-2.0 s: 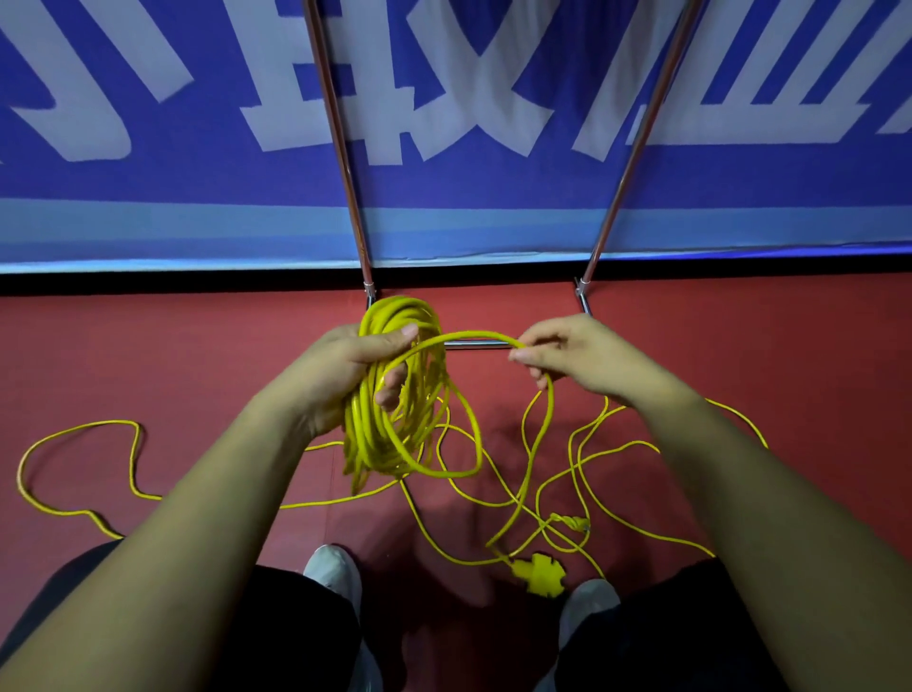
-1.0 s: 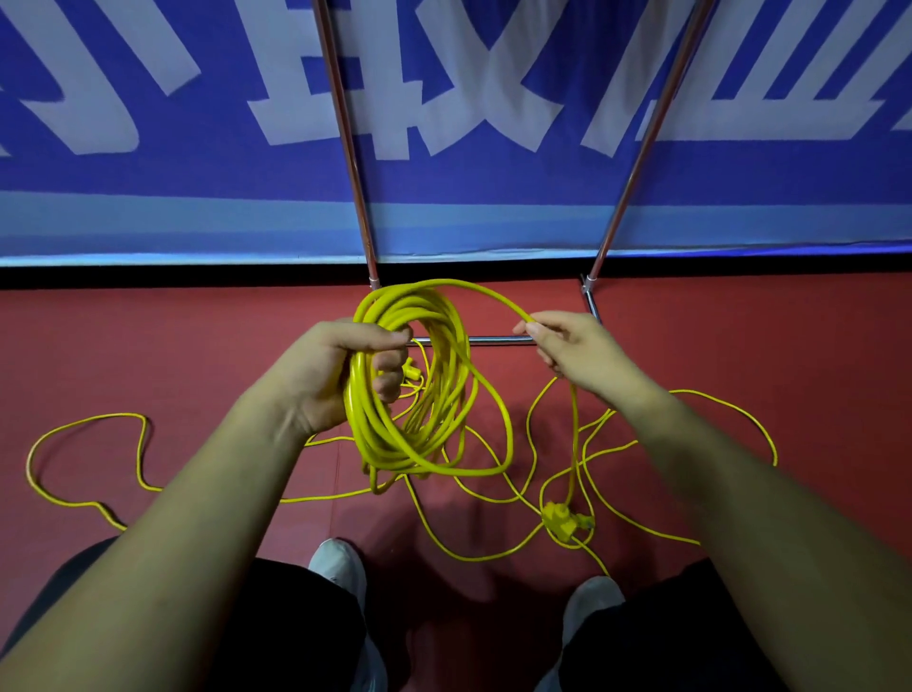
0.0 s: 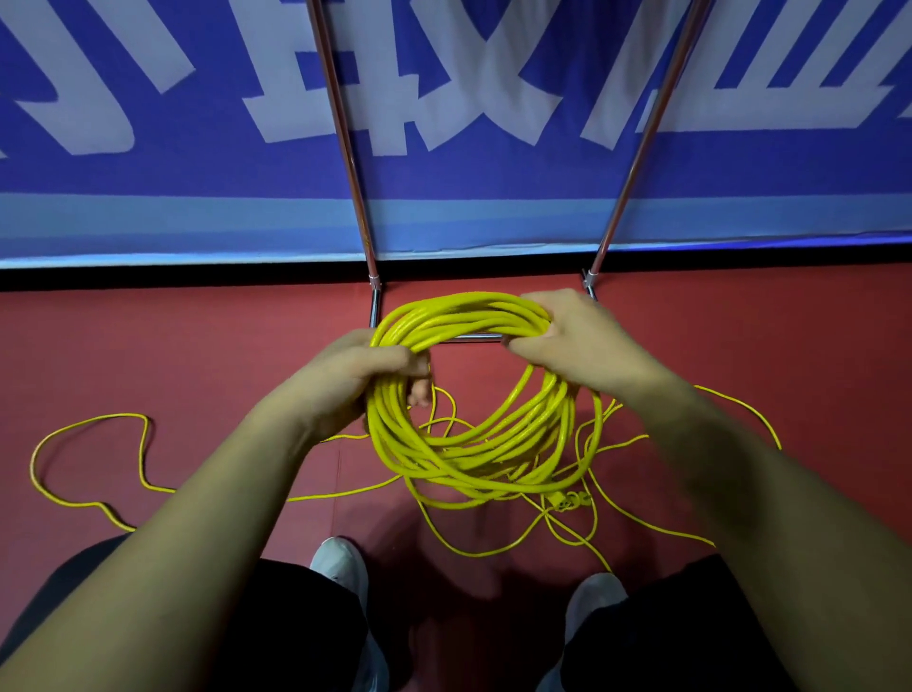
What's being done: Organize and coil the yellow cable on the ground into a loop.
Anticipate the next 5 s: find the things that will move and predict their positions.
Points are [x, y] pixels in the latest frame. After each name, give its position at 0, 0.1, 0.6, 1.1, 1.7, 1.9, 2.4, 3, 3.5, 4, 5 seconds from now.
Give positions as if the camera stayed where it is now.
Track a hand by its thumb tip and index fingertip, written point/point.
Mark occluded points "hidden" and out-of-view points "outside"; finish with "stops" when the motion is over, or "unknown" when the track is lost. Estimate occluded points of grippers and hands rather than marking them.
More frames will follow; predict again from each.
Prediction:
yellow extension cord: [477, 407] [484, 407] [470, 436] [470, 407] [461, 388] [432, 369] [401, 342] [356, 331] [359, 324] [369, 326] [419, 402]
left hand: [426, 378]/[422, 383] [427, 393]/[430, 387] [453, 403]/[441, 398] [436, 366]/[423, 361] [440, 351]/[438, 346] [406, 331]/[402, 322] [362, 302]/[358, 292] [346, 286]/[330, 297] [339, 282]/[322, 290] [325, 277]/[309, 281] [437, 344]/[431, 361]
right hand: [511, 341]/[520, 337] [521, 343]/[536, 335] [471, 373]/[471, 353] [492, 352]/[508, 348] [486, 327]/[484, 309] [513, 339]/[519, 343] [525, 359]/[529, 367] [478, 408]/[479, 417] [530, 353]/[522, 358] [532, 428]/[537, 439] [457, 345]/[465, 354]

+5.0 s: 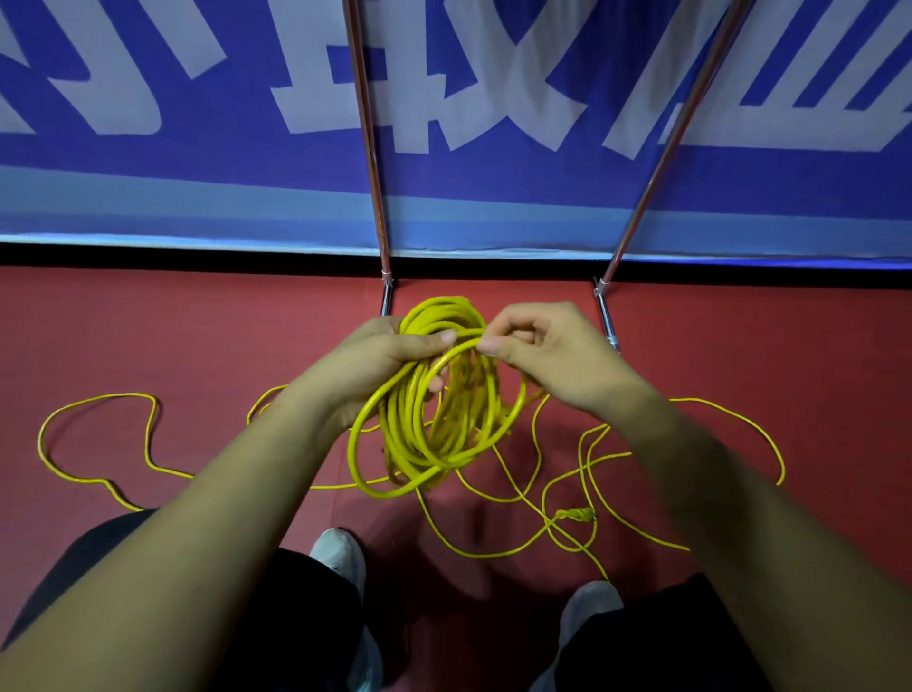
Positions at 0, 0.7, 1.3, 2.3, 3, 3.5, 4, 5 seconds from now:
yellow extension cord: [439, 397] [379, 336] [420, 375] [437, 379] [474, 406] [496, 390] [485, 365] [512, 316]
left hand: [460, 341]/[453, 357] [381, 285]/[380, 290] [460, 346]/[437, 360] [451, 351]/[442, 347] [451, 396]/[458, 381] [456, 370]/[438, 348] [460, 342]/[451, 331] [466, 269]/[470, 205]
right hand: [479, 343]/[486, 353] [508, 406]/[506, 412] [465, 415]/[449, 421] [528, 325]/[528, 316] [520, 358]/[518, 337] [537, 332]/[566, 345] [529, 337]/[538, 299] [588, 269]/[611, 275]

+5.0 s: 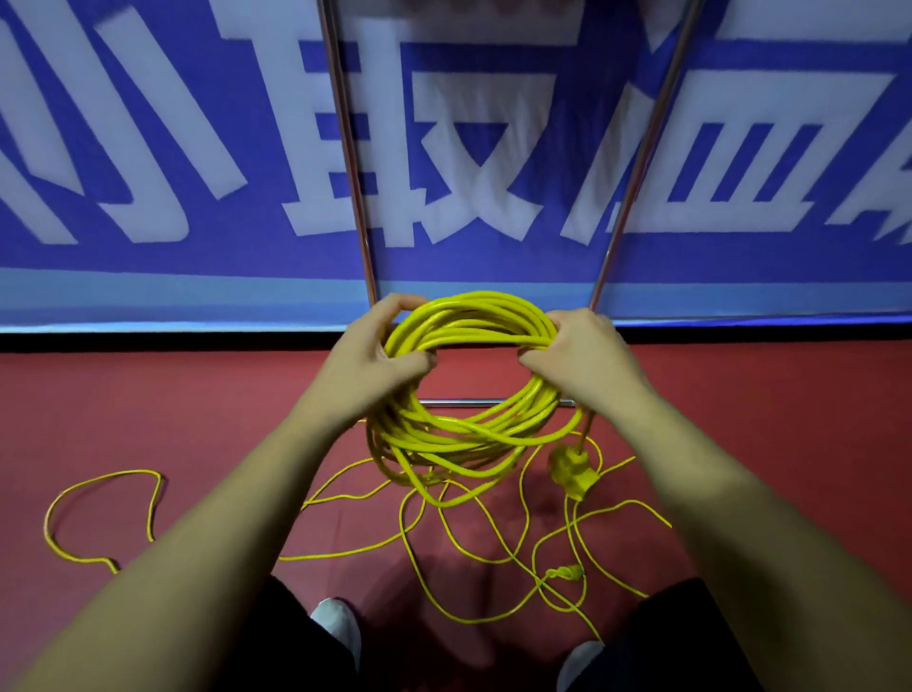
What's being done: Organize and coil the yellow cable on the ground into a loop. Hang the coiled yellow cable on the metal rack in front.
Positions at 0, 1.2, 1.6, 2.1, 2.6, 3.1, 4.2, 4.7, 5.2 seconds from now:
yellow extension cord: [470, 392] [434, 134] [437, 80] [420, 42] [422, 44] [418, 49] [416, 52] stops
left hand: [432, 361]/[434, 315] outside outside outside outside outside outside outside outside
right hand: [526, 355]/[544, 358] outside outside outside outside outside outside outside outside

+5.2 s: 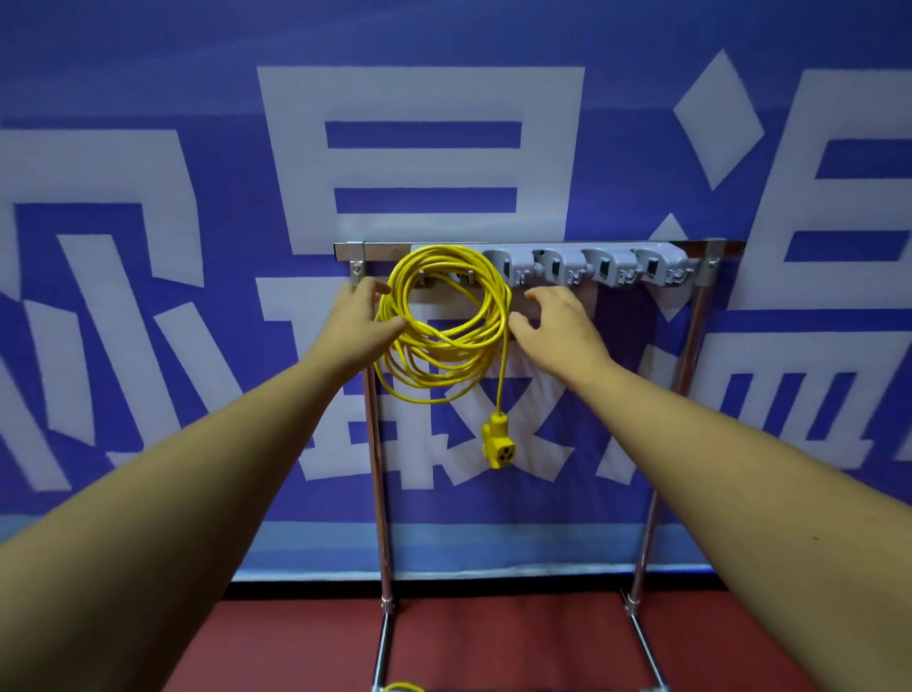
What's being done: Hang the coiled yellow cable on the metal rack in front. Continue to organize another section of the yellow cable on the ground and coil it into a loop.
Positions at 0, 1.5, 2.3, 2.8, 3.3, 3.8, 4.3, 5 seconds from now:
yellow extension cord: [403, 686] [403, 686] outside outside outside outside outside outside
left hand: [406, 320]/[390, 289] outside outside outside outside outside outside outside
right hand: [513, 316]/[526, 300] outside outside outside outside outside outside outside

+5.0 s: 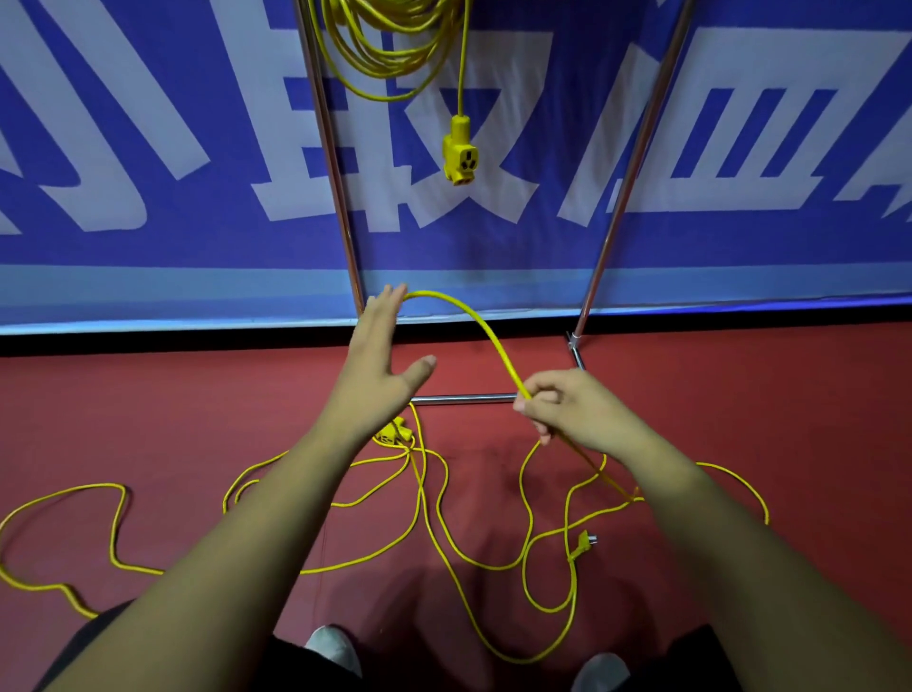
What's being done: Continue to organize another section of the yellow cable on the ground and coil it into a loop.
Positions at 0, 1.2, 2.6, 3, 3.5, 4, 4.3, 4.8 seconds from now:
yellow extension cord: [435, 492] [445, 518] [443, 513] [451, 527] [447, 528] [445, 516] [446, 539] [435, 532]
left hand: [432, 356]/[408, 291] [465, 362]/[455, 395] [410, 353]/[414, 361] [493, 405]/[480, 431] [484, 398]/[481, 362] [400, 362]/[400, 351] [500, 429]/[492, 441] [431, 372]/[432, 337]
right hand: [516, 405]/[523, 414] [541, 466]/[552, 468] [587, 459]/[589, 473] [513, 423]/[512, 428] [508, 439]/[509, 449] [564, 443]/[568, 456] [505, 424]/[504, 432] [529, 440]/[526, 450]

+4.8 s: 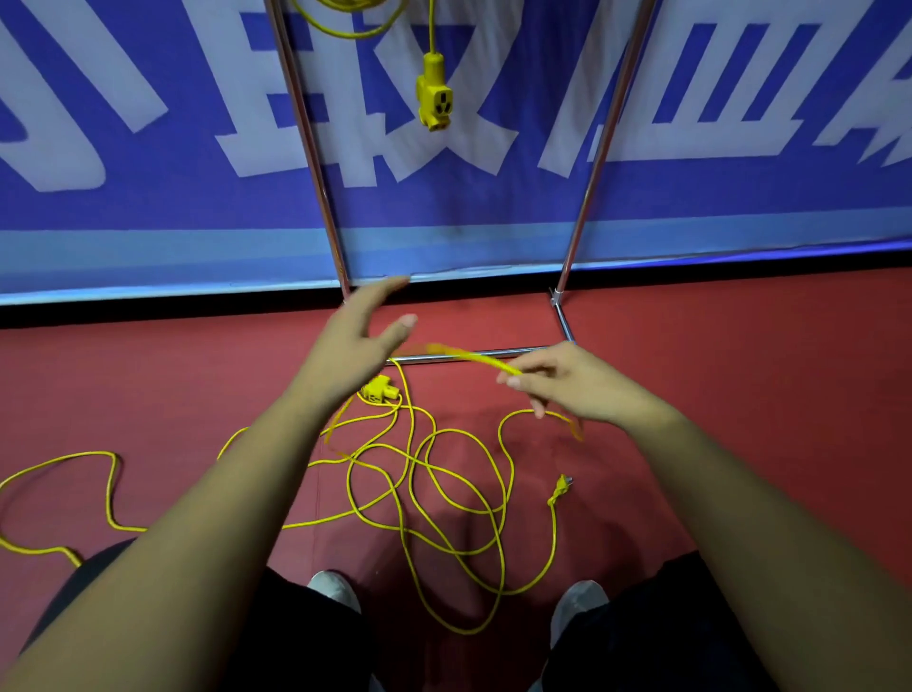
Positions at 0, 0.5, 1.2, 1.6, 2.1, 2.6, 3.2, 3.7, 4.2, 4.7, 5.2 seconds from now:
yellow extension cord: [420, 471] [427, 475] [421, 507] [409, 540] [421, 542] [414, 519] [452, 543] [437, 508] [431, 516] [435, 497] [435, 485]
left hand: [411, 319]/[411, 285] [377, 290]/[392, 315] [367, 259]/[384, 289] [481, 346]/[469, 358] [477, 371]/[467, 399] [377, 329]/[386, 356] [444, 314]/[475, 338] [374, 352]/[369, 344] [467, 390]/[465, 387] [437, 407]/[428, 345] [389, 324]/[397, 344]
right hand: [508, 382]/[505, 392] [573, 417]/[571, 429] [560, 446]/[558, 453] [485, 370]/[488, 374] [496, 370]/[499, 371] [564, 387]/[559, 394] [520, 373]/[510, 328] [554, 389]/[555, 404] [472, 386]/[474, 398] [536, 421]/[533, 428] [597, 440]/[596, 451]

